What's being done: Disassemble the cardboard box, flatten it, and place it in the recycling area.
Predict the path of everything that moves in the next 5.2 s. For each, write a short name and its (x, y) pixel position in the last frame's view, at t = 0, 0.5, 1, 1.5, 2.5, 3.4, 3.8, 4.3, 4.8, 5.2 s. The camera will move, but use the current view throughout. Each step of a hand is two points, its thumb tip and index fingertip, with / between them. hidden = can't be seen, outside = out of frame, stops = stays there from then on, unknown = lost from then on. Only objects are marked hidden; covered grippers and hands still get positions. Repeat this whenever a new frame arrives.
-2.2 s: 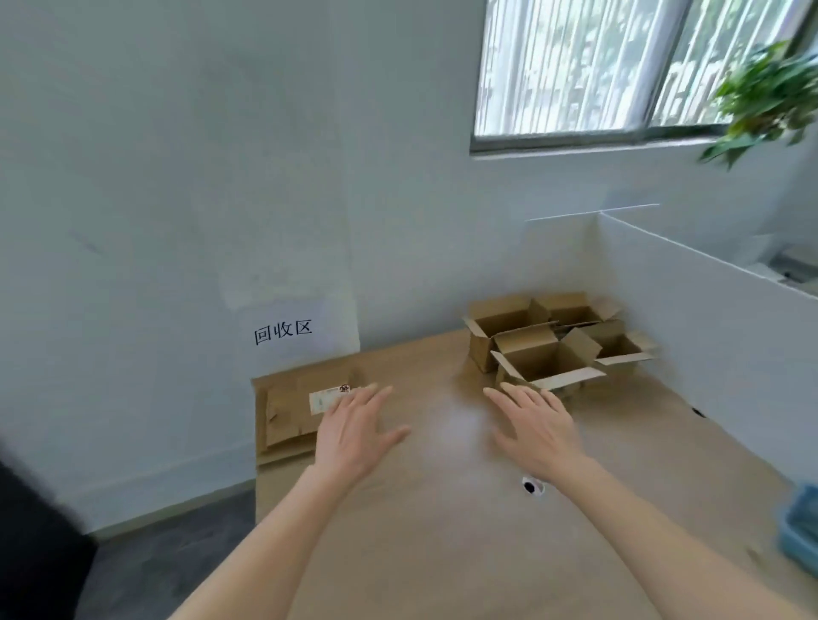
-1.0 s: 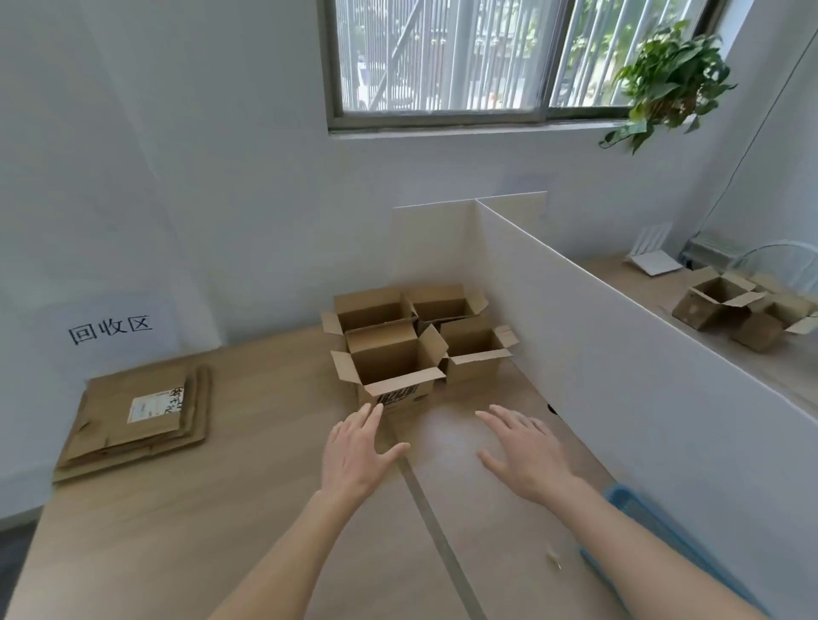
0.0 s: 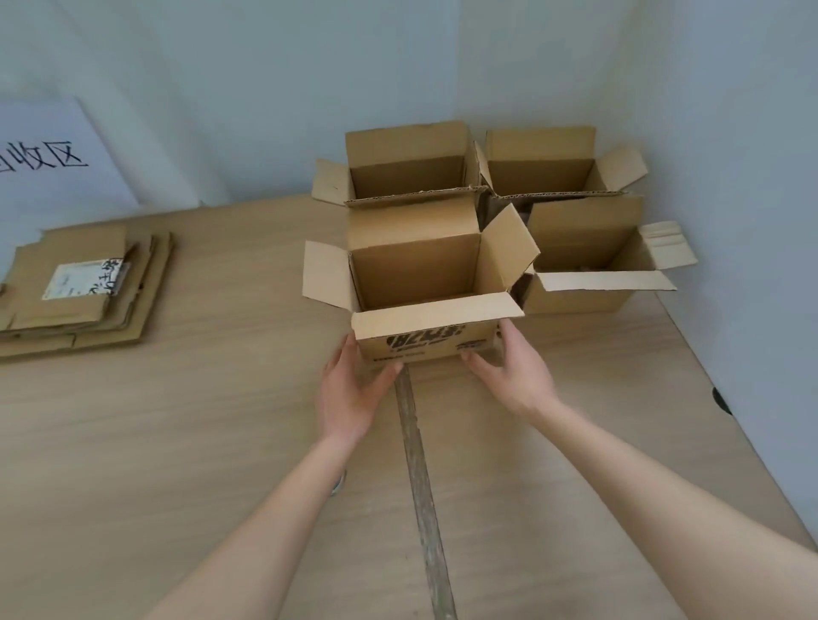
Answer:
cardboard box with black oval logo and shipping label: (422, 288) (415, 334) hidden hidden outside outside stops
left hand: (398, 359)/(360, 329) (332, 462)/(283, 348) unknown
right hand: (465, 351)/(484, 327) (497, 418)/(526, 357) unknown

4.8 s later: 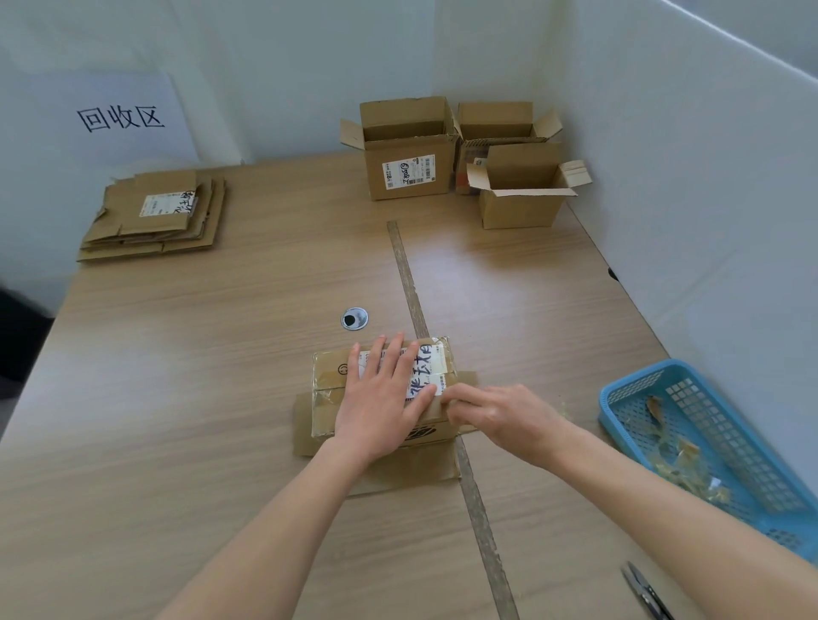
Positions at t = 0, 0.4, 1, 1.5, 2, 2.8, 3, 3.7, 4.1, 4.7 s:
left hand: (431, 382)/(413, 340) (433, 385)/(415, 342) (438, 393)/(423, 349) (439, 392)/(424, 350) (440, 394)/(426, 352) (440, 394)/(426, 350) (441, 394)/(426, 351) (481, 433)/(435, 351) stops
right hand: (478, 416)/(464, 421) (465, 371)/(460, 369) (463, 336)/(462, 342) (480, 321)/(474, 326) (470, 340)/(465, 325) (493, 367)/(462, 355) (473, 372)/(480, 394) (496, 401)/(486, 394) (493, 397)/(504, 403) (467, 415)/(470, 389)

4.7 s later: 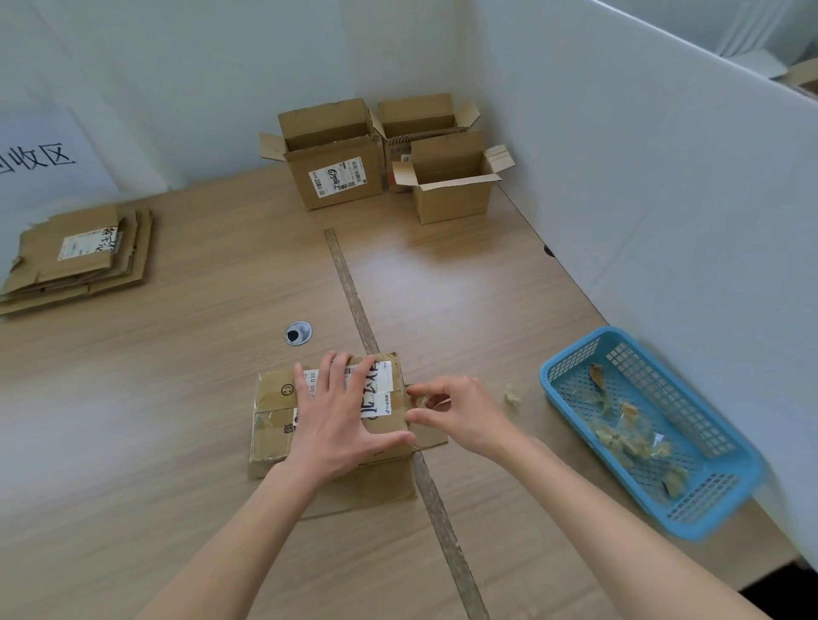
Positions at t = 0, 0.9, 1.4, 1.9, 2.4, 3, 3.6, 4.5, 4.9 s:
left hand: (415, 435)/(371, 357) (409, 443)/(375, 357) (408, 442)/(377, 360) (409, 445)/(376, 361) (406, 448)/(377, 363) stops
right hand: (403, 415)/(407, 388) (401, 413)/(399, 387) (404, 403)/(404, 401) (410, 399)/(404, 398) (402, 399)/(399, 369) (412, 373)/(421, 384) (402, 379)/(407, 375) (401, 387)/(403, 387) (409, 393)/(410, 399)

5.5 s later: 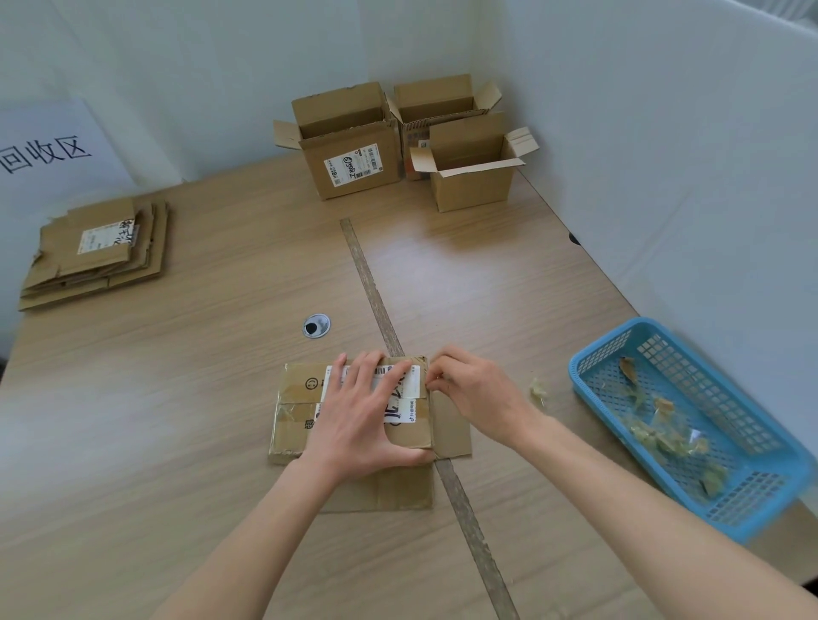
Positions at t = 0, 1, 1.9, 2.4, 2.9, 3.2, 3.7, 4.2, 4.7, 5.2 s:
right hand: (433, 381)/(434, 381) (433, 398)/(430, 390) (436, 396)/(433, 382) (443, 389)/(439, 393) (437, 401)/(432, 374) (436, 387)/(437, 390) (434, 395)/(432, 385) (433, 385)/(431, 387) (446, 385)/(442, 387) (433, 394)/(437, 396)

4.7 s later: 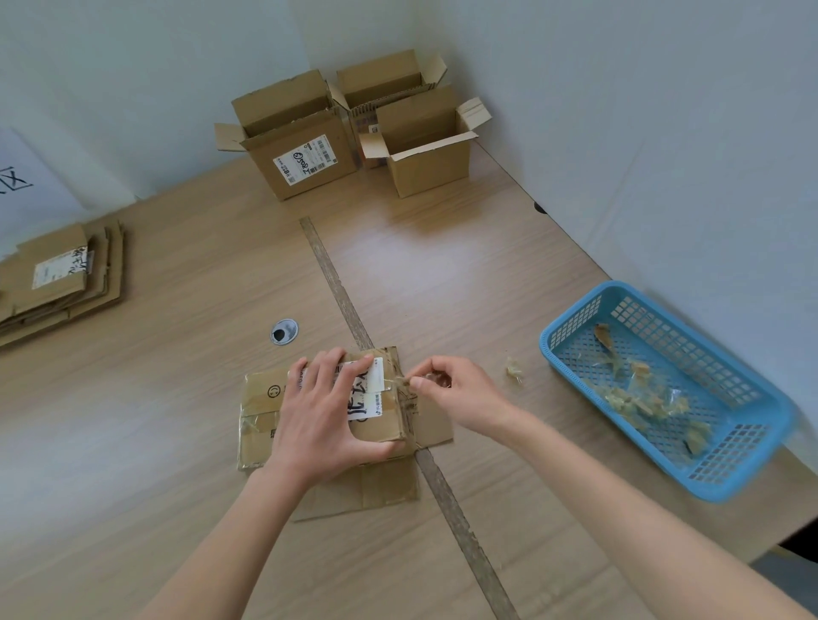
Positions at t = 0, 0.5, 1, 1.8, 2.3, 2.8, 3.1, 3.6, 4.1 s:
cardboard box with black oval logo and shipping label: (330, 419) (330, 419) (397, 453) (448, 414) (459, 417) (457, 421) (455, 422) (437, 453) (435, 462)
strip of clear packing tape: (401, 384) (395, 389) (415, 357) (460, 381) (475, 398) (508, 438) (538, 466) (519, 472) (520, 480)
left hand: (402, 443)/(365, 361) (403, 446)/(367, 363) (446, 430)/(369, 357) (467, 416)/(395, 353) (461, 354)/(455, 314) (453, 357)/(445, 322) (446, 363)/(433, 327) (412, 406)/(384, 377) (410, 420)/(382, 389)
right hand: (410, 378)/(406, 380) (397, 389)/(402, 390) (412, 349)/(416, 354) (470, 356)/(474, 364) (476, 404)/(475, 397) (515, 427)/(549, 441) (563, 455)/(580, 456) (469, 484)/(524, 459) (533, 481)/(525, 481)

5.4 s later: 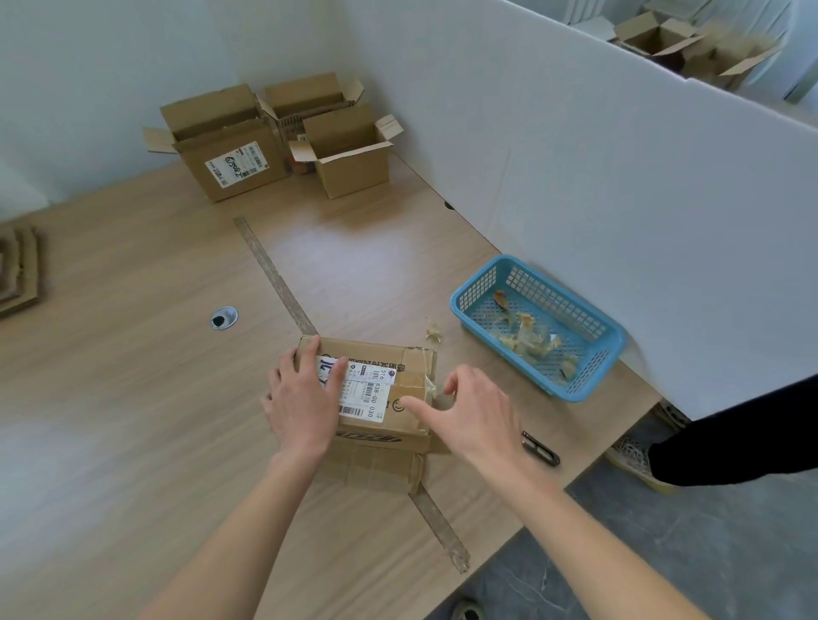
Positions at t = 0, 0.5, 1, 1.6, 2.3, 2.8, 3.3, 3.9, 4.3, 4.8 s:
strip of clear packing tape: (437, 394) (434, 384) (433, 380) (444, 399) (439, 394) (452, 400) (438, 394) (448, 396) (442, 374) (430, 338)
left hand: (339, 359)/(313, 341) (343, 359)/(318, 342) (342, 357)/(315, 341) (343, 363)/(321, 343) (345, 368)/(326, 342) (405, 392)/(380, 350) (401, 392)/(381, 353) (402, 391)/(384, 354) (401, 388)/(386, 352) (397, 394)/(391, 359)
right hand: (401, 399)/(443, 398) (434, 405)/(451, 411) (419, 444)/(418, 437) (442, 380)/(438, 367) (442, 394)/(439, 396) (447, 383)/(449, 384) (437, 377)/(428, 369) (447, 382)/(439, 375) (443, 375)/(439, 360) (449, 313)/(437, 304)

